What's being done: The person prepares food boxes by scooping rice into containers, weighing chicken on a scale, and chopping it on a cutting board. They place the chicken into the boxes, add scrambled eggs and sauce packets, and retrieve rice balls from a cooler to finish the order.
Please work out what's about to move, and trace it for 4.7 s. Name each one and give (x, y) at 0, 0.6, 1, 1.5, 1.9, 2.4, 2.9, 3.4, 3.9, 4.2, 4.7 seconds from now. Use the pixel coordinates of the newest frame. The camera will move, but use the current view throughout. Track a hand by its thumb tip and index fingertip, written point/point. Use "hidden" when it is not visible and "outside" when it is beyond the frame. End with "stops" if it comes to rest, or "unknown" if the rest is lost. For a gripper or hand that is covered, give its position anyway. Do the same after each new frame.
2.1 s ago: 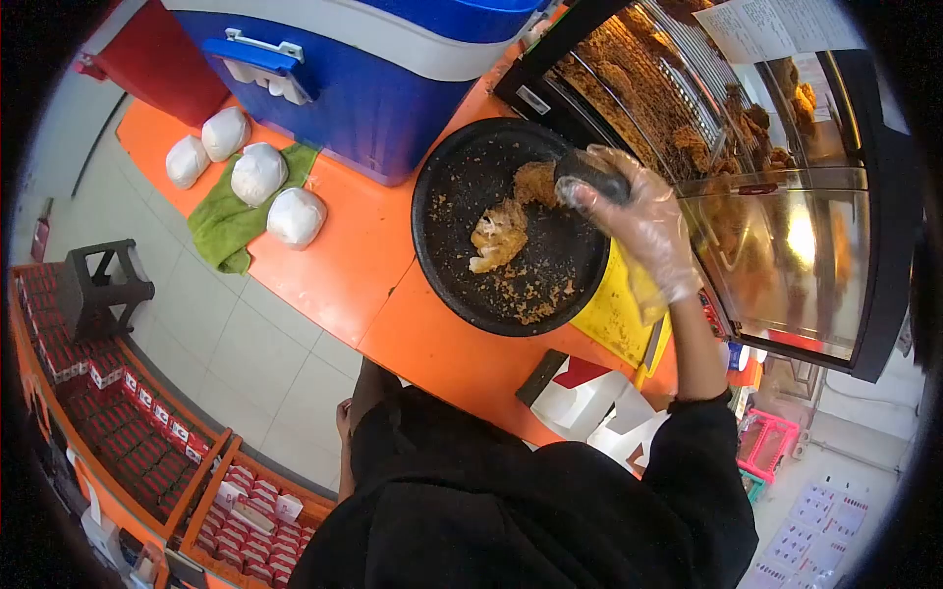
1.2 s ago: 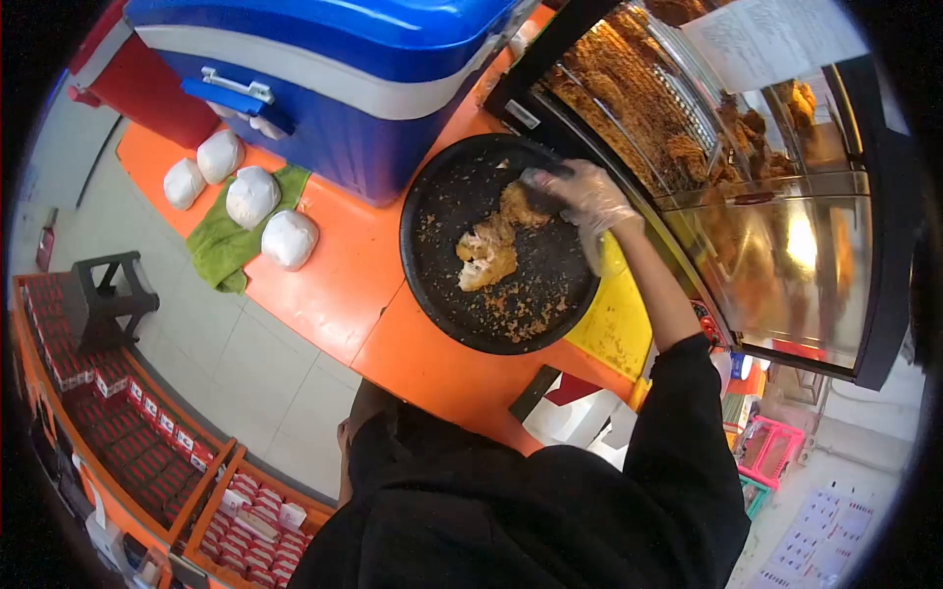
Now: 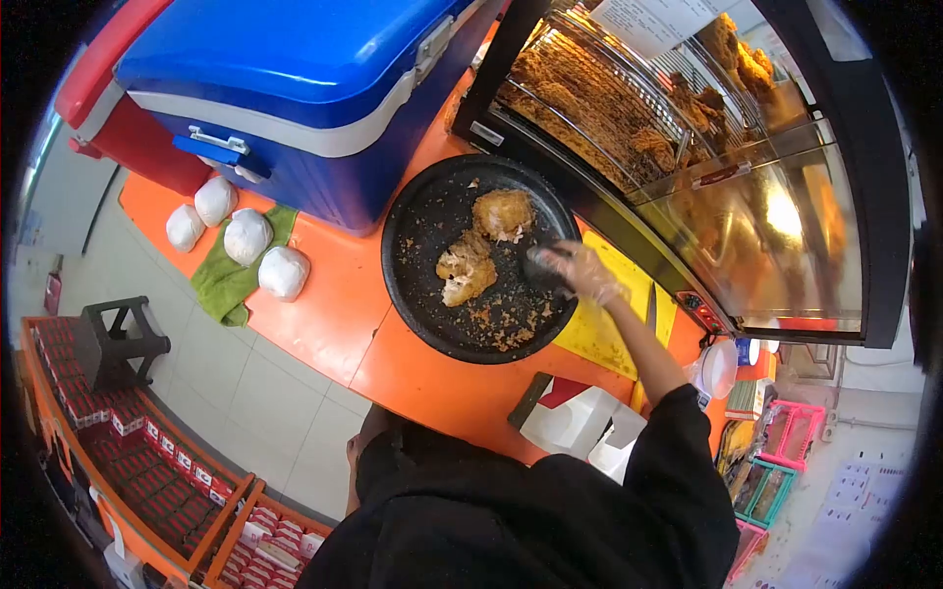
small fried chicken piece: (502, 215) (495, 212) (610, 310) (585, 416) stops
large fried chicken piece: (467, 268) (467, 268) (467, 268) (467, 268) (467, 268) (461, 270) (482, 253) (560, 384) (636, 464) (619, 470) (632, 473)
white and red takeaway box: (561, 417) (561, 417) (561, 417) (561, 417) (561, 417) (561, 417) (561, 417) (561, 417) (561, 417) (561, 417) (588, 426)
white and red takeaway box: (619, 442) (619, 442) (619, 442) (619, 442) (619, 442) (619, 442) (619, 442) (619, 442) (619, 442) (619, 442) (661, 479)
right hand: (545, 249)/(558, 245) (473, 229)/(494, 191) (591, 370)/(592, 318) (575, 445)/(578, 419) (476, 251)/(468, 239) (467, 257)/(473, 227) (472, 236)/(475, 230) (600, 395)/(587, 361) (639, 479)/(646, 468) (631, 487)/(634, 473) (632, 486)/(647, 476)

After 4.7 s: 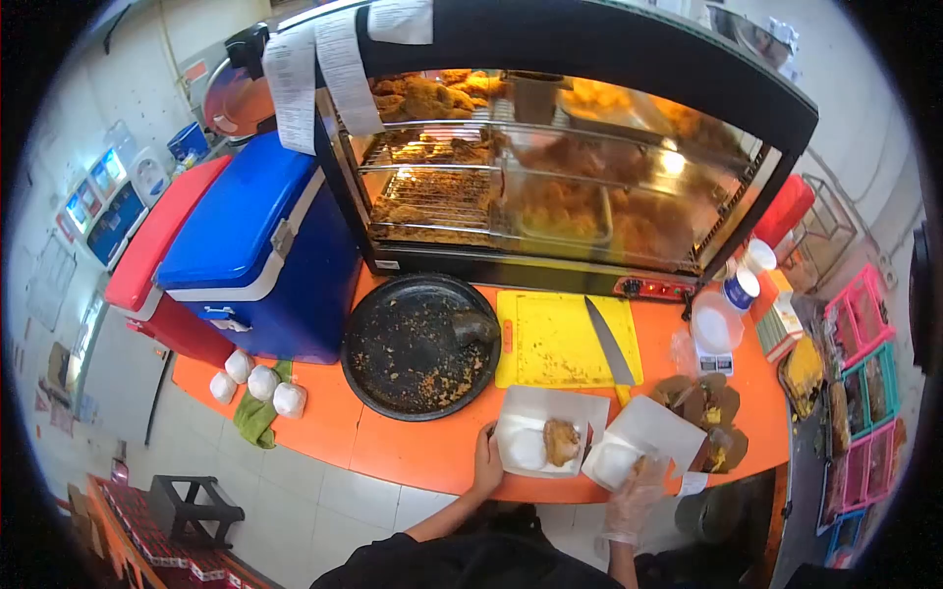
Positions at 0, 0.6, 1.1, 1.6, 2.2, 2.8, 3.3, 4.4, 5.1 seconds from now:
large fried chicken piece: (642, 468) (656, 463) (665, 460) stops
white and red takeaway box: (542, 436) (575, 425) stops
white and red takeaway box: (634, 449) (652, 457) stops
short paper receipt: (401, 19) (401, 19) (416, 31) (497, 473) hidden hidden hidden hidden (526, 478)
black serving spoon: hidden hidden hidden hidden (834, 390) (830, 371) (820, 371) hidden (669, 469)
left hand: (496, 437)/(498, 423) (456, 332)/(462, 320) (409, 39)/(387, 23) (494, 482)/(495, 469) (702, 459)/(689, 444) (791, 367)/(781, 357) (789, 365)/(787, 358) (816, 436)/(823, 422) (606, 489)/(596, 482)
right hand: (632, 477)/(648, 460) (656, 468)/(664, 448) (619, 495)/(629, 477) (577, 475)/(580, 467) (806, 419)/(812, 409) (813, 383)/(813, 384) (810, 390)/(809, 376) (819, 395)/(816, 391) (653, 480)/(650, 468)

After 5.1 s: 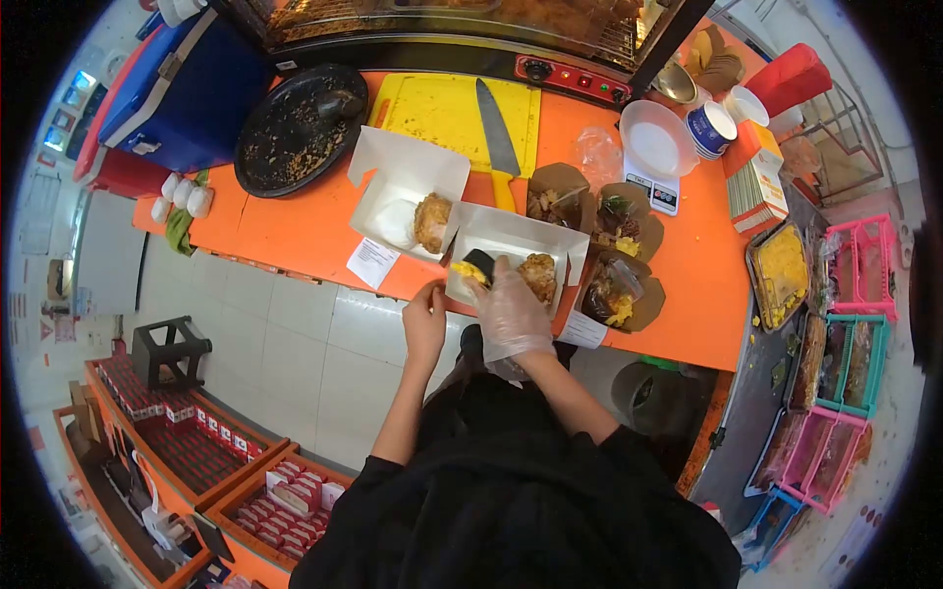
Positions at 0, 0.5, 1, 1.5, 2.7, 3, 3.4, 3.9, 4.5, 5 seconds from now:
black serving spoon: (476, 267) (535, 267) (797, 309) (770, 287) (674, 286) (383, 219) (368, 221) (578, 174) (780, 307) (780, 307)
green sauce packet: (779, 374) (779, 374) (779, 374) (779, 374) (779, 374) (779, 374) (779, 374) (779, 374) (787, 368) (765, 351)
left hand: (438, 290)/(433, 280) (467, 312)/(435, 280) (787, 279)/(790, 259) (772, 278)/(779, 264) (515, 323)/(488, 300) (306, 269)/(296, 255) (333, 207)/(353, 192) (369, 214)/(363, 198) (750, 258)/(739, 226) (808, 302)/(809, 280)
right hand: (485, 290)/(493, 276) (552, 296)/(542, 289) (796, 320)/(796, 314) (783, 296)/(777, 291) (686, 310)/(689, 311) (382, 228)/(394, 232) (372, 249)/(379, 205) (621, 238)/(611, 248) (804, 360)/(812, 360) (775, 357)/(778, 353)

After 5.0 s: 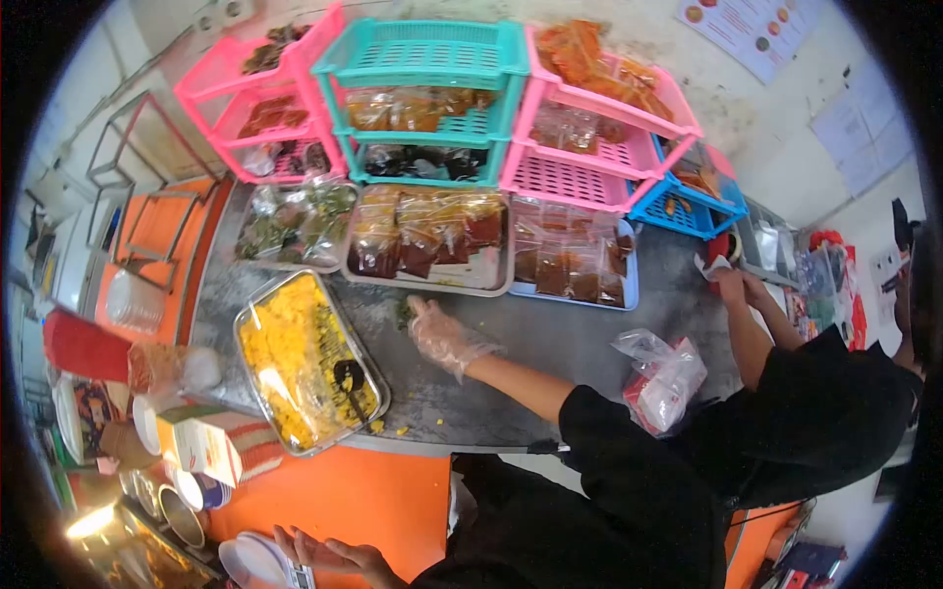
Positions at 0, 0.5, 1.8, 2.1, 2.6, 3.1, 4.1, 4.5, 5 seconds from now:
green sauce packet: (420, 312) hidden (441, 423) outside outside outside outside outside hidden
green sauce packet: (405, 314) hidden (425, 444) outside outside outside outside stops
brown sauce packet: hidden hidden (430, 442) outside outside stops
left hand: (319, 535)/(290, 532) (341, 476)/(316, 464) (436, 477)/(405, 450) outside outside outside unknown
right hand: (422, 331)/(417, 320) (409, 320)/(410, 314) (399, 472)/(402, 452) outside outside outside outside outside outside

